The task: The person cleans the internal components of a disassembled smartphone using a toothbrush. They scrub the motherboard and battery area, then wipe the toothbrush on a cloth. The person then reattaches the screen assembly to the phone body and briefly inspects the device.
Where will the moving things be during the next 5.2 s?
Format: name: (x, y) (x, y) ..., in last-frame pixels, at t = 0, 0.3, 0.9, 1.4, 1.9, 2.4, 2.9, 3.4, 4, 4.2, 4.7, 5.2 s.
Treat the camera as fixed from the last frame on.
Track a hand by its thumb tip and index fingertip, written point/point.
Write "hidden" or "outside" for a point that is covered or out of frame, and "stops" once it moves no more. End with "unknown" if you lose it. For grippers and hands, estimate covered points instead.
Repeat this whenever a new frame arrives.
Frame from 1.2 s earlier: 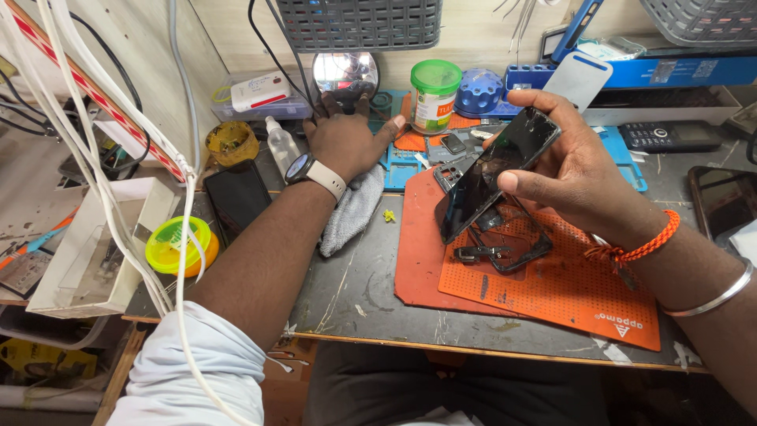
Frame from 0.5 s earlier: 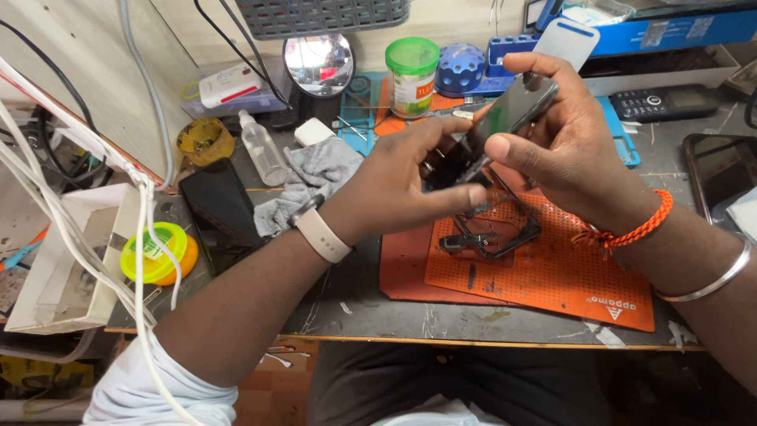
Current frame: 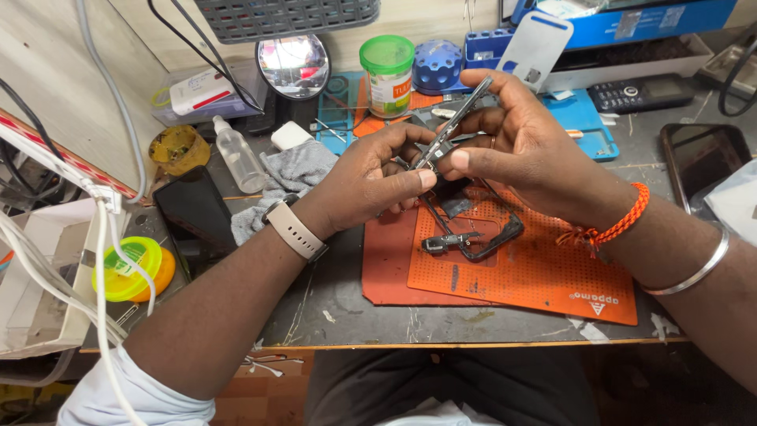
black smartphone: (452, 127) (457, 131) (458, 140) (454, 145) (455, 138) (437, 121) (447, 107) (449, 101) (468, 120) (455, 105) (455, 111) (451, 99)
left hand: (430, 180)/(438, 143) (434, 187)/(439, 147) (440, 197)/(437, 151) (441, 202)/(431, 149) (445, 193)/(430, 144) (447, 197)/(428, 107) (434, 198)/(401, 82) (434, 194)/(398, 77) (439, 211)/(425, 98) (437, 203)/(407, 86) (431, 203)/(407, 89) (430, 197)/(394, 83)
right hand: (460, 157)/(461, 79) (460, 152)/(459, 89) (467, 158)/(458, 98) (468, 162)/(457, 99) (462, 154)/(458, 80) (469, 126)/(442, 113) (454, 166)/(448, 82) (473, 109)/(449, 86) (467, 102)/(455, 111) (476, 104)/(453, 113) (474, 105)/(451, 102) (455, 153)/(448, 84)

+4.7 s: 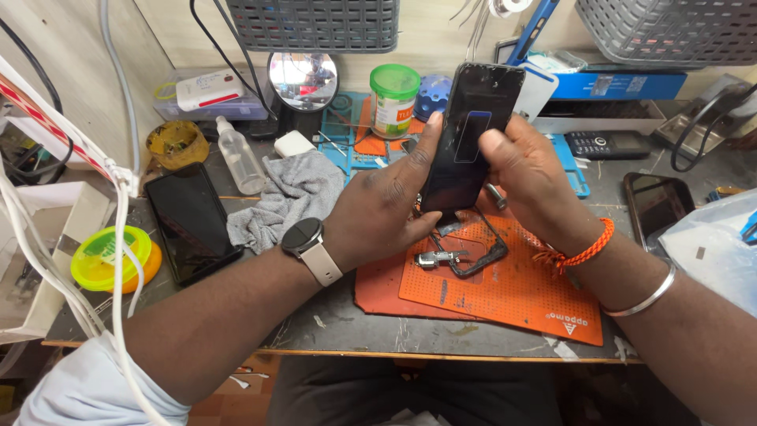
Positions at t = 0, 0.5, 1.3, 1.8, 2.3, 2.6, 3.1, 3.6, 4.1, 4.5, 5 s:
black smartphone: (470, 137) (468, 126) (470, 119) (470, 134) (463, 121) (463, 129) (465, 125) (464, 135) stops
left hand: (435, 220)/(432, 111) (435, 213)/(419, 103) (437, 207)/(421, 96) (438, 217)/(434, 110) (430, 207)/(415, 97) (431, 212)/(420, 104) (431, 213)/(421, 106) (434, 216)/(424, 108) (430, 212)/(435, 113) (427, 208)/(444, 113) (436, 213)/(433, 103)
right hand: (488, 134)/(464, 129) (468, 175)/(465, 112) (461, 181)/(465, 108) (455, 160)/(463, 121) (454, 183)/(461, 118) (489, 125)/(476, 151) (466, 164)/(462, 124) (467, 188)/(459, 125) (522, 108)/(481, 152) (491, 121)/(469, 154) (470, 167)/(459, 136)

